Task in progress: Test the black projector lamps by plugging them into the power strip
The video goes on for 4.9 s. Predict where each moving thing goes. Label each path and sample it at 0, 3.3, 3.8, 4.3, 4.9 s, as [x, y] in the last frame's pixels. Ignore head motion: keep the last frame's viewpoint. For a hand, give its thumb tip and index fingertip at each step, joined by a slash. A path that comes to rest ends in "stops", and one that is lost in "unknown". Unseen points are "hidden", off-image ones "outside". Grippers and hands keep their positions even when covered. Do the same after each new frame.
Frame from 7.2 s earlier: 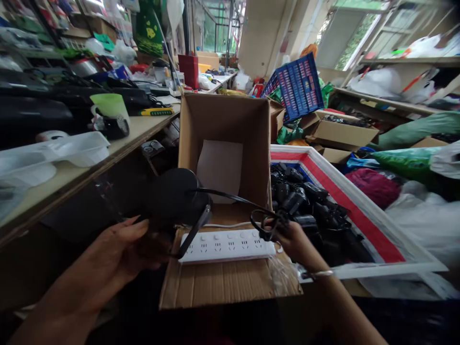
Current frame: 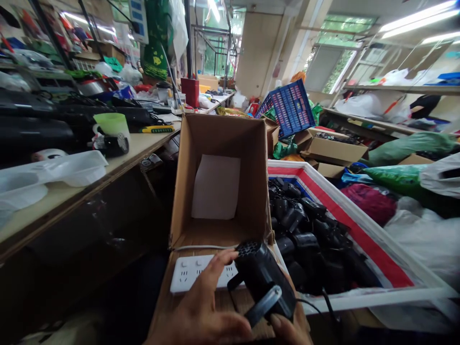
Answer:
black projector lamp: hidden [299, 218] [294, 213] [315, 248] [275, 272]
right hand: [277, 314]/[277, 269] [321, 240]/[318, 242] [296, 212]/[295, 214] [321, 270]/[313, 238] [269, 294]/[291, 257]

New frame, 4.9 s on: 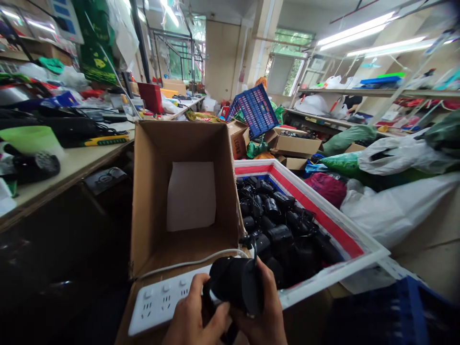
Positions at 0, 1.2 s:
black projector lamp: [236, 284] [175, 297]
left hand: [226, 297]/[218, 283] [151, 302]/[152, 296]
right hand: [237, 305]/[257, 259] [229, 259]/[233, 270]

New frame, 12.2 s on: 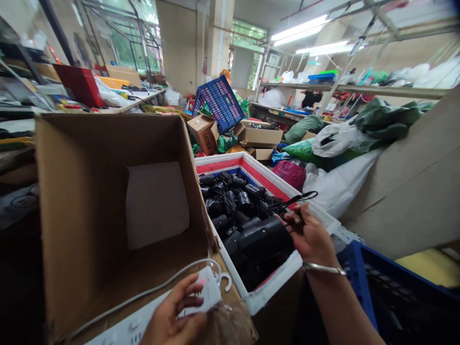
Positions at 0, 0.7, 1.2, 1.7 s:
black projector lamp: [263, 241] outside [166, 313] [158, 323]
left hand: [212, 315]/[202, 272] outside/[158, 312] [147, 342]/[141, 329] outside/[109, 344]
right hand: [299, 201]/[293, 212] outside/[220, 283] outside/[211, 339] unknown

